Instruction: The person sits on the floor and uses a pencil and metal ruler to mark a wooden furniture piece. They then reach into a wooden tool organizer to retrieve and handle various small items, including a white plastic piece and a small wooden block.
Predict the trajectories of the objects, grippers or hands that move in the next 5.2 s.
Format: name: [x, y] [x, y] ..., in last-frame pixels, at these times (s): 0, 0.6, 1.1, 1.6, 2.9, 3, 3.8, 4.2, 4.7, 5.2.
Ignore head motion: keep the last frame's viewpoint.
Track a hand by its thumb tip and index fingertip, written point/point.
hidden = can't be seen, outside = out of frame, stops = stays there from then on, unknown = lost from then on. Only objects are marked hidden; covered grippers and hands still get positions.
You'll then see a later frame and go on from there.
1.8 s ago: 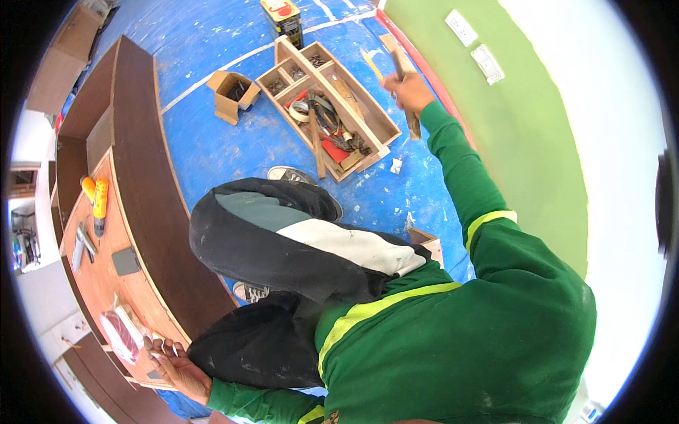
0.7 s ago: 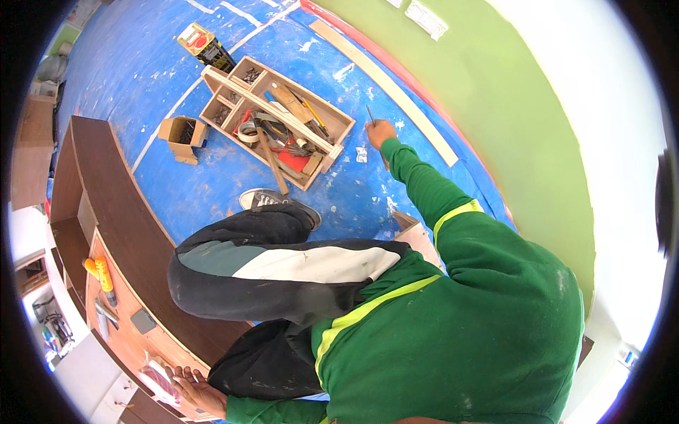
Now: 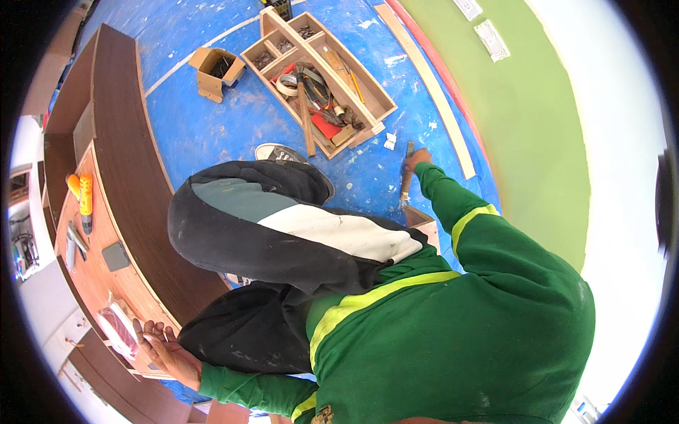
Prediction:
wood-handled chisel: [406, 174] [389, 188] stops
roll of masking tape: [287, 84] [287, 84] [287, 84] [287, 84] [287, 84] [287, 84] [291, 50] [333, 54] hidden hidden
red plastic scraper: [326, 126] [326, 126] [326, 126] [326, 126] [326, 126] [326, 126] [326, 126] [326, 126] [330, 105] [335, 84]
left hand: [145, 336]/[135, 319] [153, 336]/[141, 322] [155, 338]/[143, 325] [154, 329]/[142, 314] [159, 328]/[146, 315] [159, 327]/[146, 314] [158, 315]/[146, 301] [159, 310]/[147, 297] [161, 302]/[149, 290] [167, 309]/[154, 295]
right hand: [406, 156]/[420, 152] [341, 96]/[354, 90] [367, 77]/[375, 75] [366, 88]/[377, 82] [313, 110]/[312, 96] [305, 103]/[305, 92] [299, 59]/[300, 55] [339, 56]/[339, 49] [323, 125]/[319, 120] [322, 121]/[328, 117]

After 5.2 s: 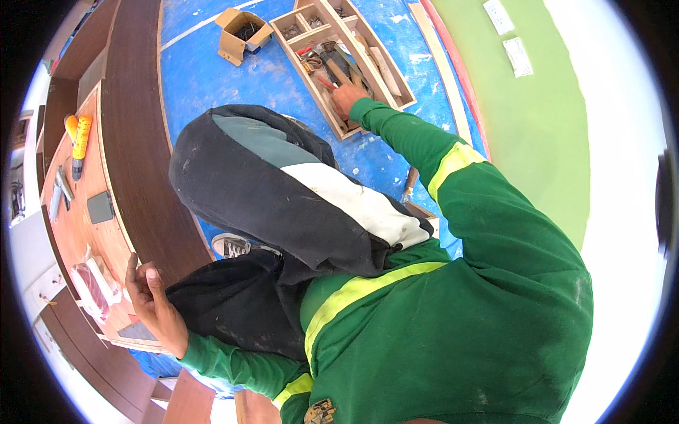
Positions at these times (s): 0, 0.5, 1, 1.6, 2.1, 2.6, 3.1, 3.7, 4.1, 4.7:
wood-handled chisel: [411, 180] [411, 180] [411, 180] [411, 180] hidden hidden hidden hidden hidden [417, 168]
red plastic scraper: [357, 70] [365, 51] [363, 61] [370, 62] stops
yellow-handled screwdriver: hidden [340, 107] [340, 107] [340, 107] [340, 107] [340, 107] [343, 95] [339, 91] [331, 88] [331, 88]
left hand: [148, 271]/[136, 255] [150, 276]/[136, 260] [150, 273]/[137, 257] [165, 250]/[149, 238] [175, 253]/[159, 242] [176, 252]/[160, 241] [176, 253]/[159, 242] [176, 257]/[159, 246] [178, 253]/[161, 242] [177, 248]/[161, 236]
right hand: [336, 104]/[342, 102] [379, 47]/[378, 51] [390, 61]/[391, 69] [350, 121]/[351, 121] [337, 111]/[339, 111] [346, 105]/[352, 106] [340, 99]/[339, 105] [337, 99]/[345, 100] [330, 107]/[332, 109] [406, 163]/[421, 171]

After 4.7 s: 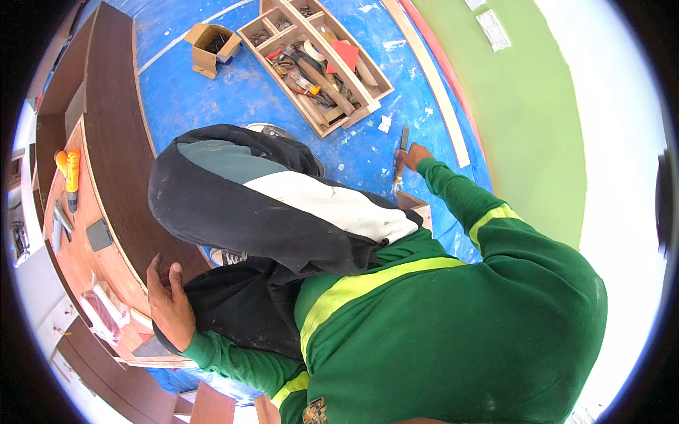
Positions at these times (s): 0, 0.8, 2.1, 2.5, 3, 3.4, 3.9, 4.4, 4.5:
wood-handled chisel: [401, 157] [386, 141] [384, 141] [404, 103] [240, 112] [99, 331] [32, 211] hidden hidden
white plastic sheath: [141, 319] [141, 319] [141, 319] [141, 319] [141, 319] [143, 316] [82, 314] [113, 248] [115, 250]
left hand: [171, 266]/[155, 256] [172, 268]/[155, 261] [167, 267]/[152, 259] [162, 328]/[153, 324] [185, 352]/[170, 346] [150, 312]/[136, 323] [89, 326]/[89, 312] [115, 256]/[111, 242] [113, 257]/[115, 244]
right hand: [392, 153]/[408, 159] [380, 147]/[389, 158] [381, 143]/[389, 155] [409, 99]/[408, 110] [311, 25]/[303, 25] [215, 128]/[210, 107] [52, 199]/[75, 178] [156, 230]/[172, 218] [158, 229]/[166, 215]

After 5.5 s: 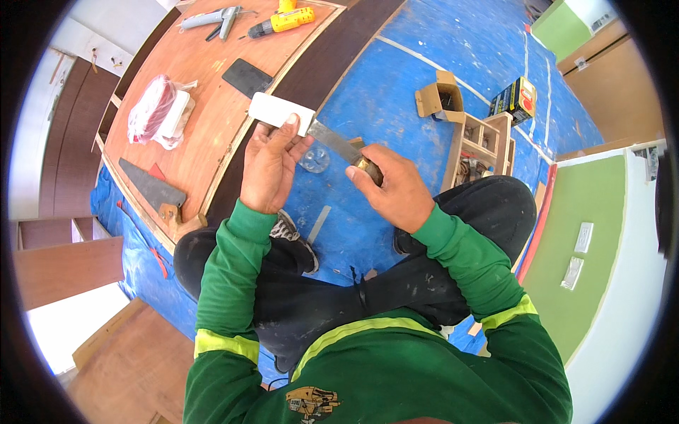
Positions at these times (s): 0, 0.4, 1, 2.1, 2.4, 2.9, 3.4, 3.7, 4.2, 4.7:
wood-handled chisel: [353, 157] [355, 162] [536, 123] hidden hidden hidden hidden hidden hidden hidden
red plastic scraper: [508, 208] [508, 208] [508, 208] [508, 208] [502, 204] [510, 201] [505, 171] stops
white plastic sheath: [281, 113] [308, 123] [542, 58] hidden hidden hidden hidden hidden hidden hidden
left hand: [289, 120]/[290, 110] [322, 136]/[317, 124] [304, 165]/[308, 140] [490, 404]/[550, 328] outside/[513, 268] [294, 235]/[292, 185] [285, 227]/[283, 198] [277, 197]/[274, 170] [319, 215]/[317, 190] [313, 218]/[310, 190]
right hand: [352, 172]/[362, 164] [346, 174]/[358, 154] [526, 124]/[535, 101] [486, 213]/[490, 210] [483, 200]/[494, 206] [507, 193]/[511, 196] [495, 210]/[489, 213] [474, 212]/[477, 217] [474, 220]/[478, 224] [475, 223]/[480, 226]

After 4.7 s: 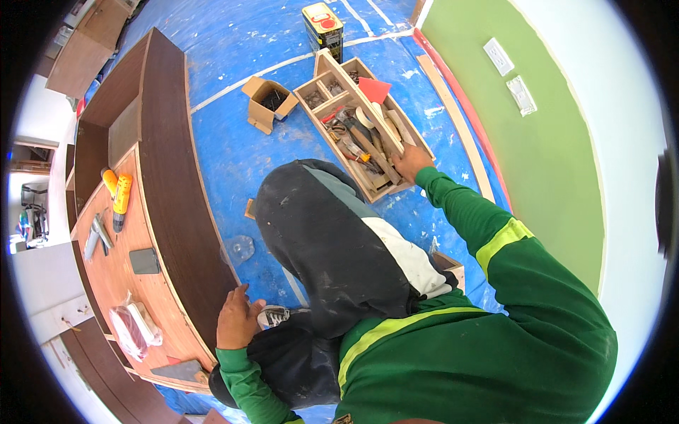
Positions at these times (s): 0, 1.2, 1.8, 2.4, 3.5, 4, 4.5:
dark sharpening stone: hidden [260, 213] [289, 163] [367, 167] stops
left hand: [264, 302]/[246, 286] [285, 206]/[264, 231] [304, 174]/[296, 182] [364, 177]/[359, 181] [289, 202]/[280, 201] [293, 205]/[283, 203] [292, 218]/[282, 215]

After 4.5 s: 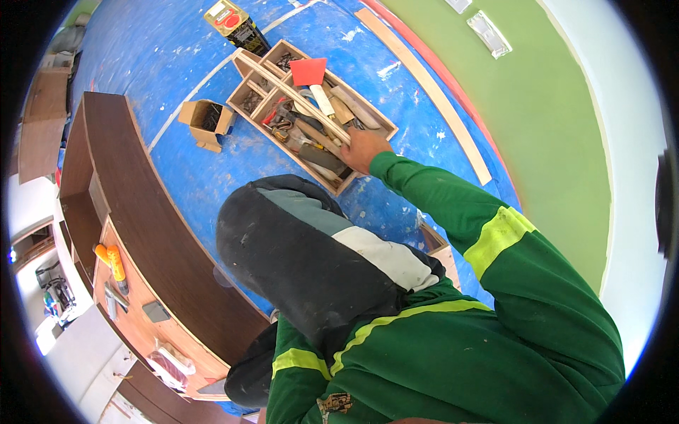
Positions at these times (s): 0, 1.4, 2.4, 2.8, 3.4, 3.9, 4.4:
left hand: [271, 221]/[262, 220] [289, 246]/[277, 245] [291, 246]/[278, 245] [291, 245]/[277, 244] [280, 260]/[267, 250] [209, 283]/[194, 254] [243, 303]/[207, 273]
right hand: [344, 145]/[354, 141] [349, 143]/[360, 135] [349, 143]/[359, 134] [349, 142]/[359, 133] [347, 142]/[357, 135] [349, 136]/[363, 133] [352, 136]/[368, 131]

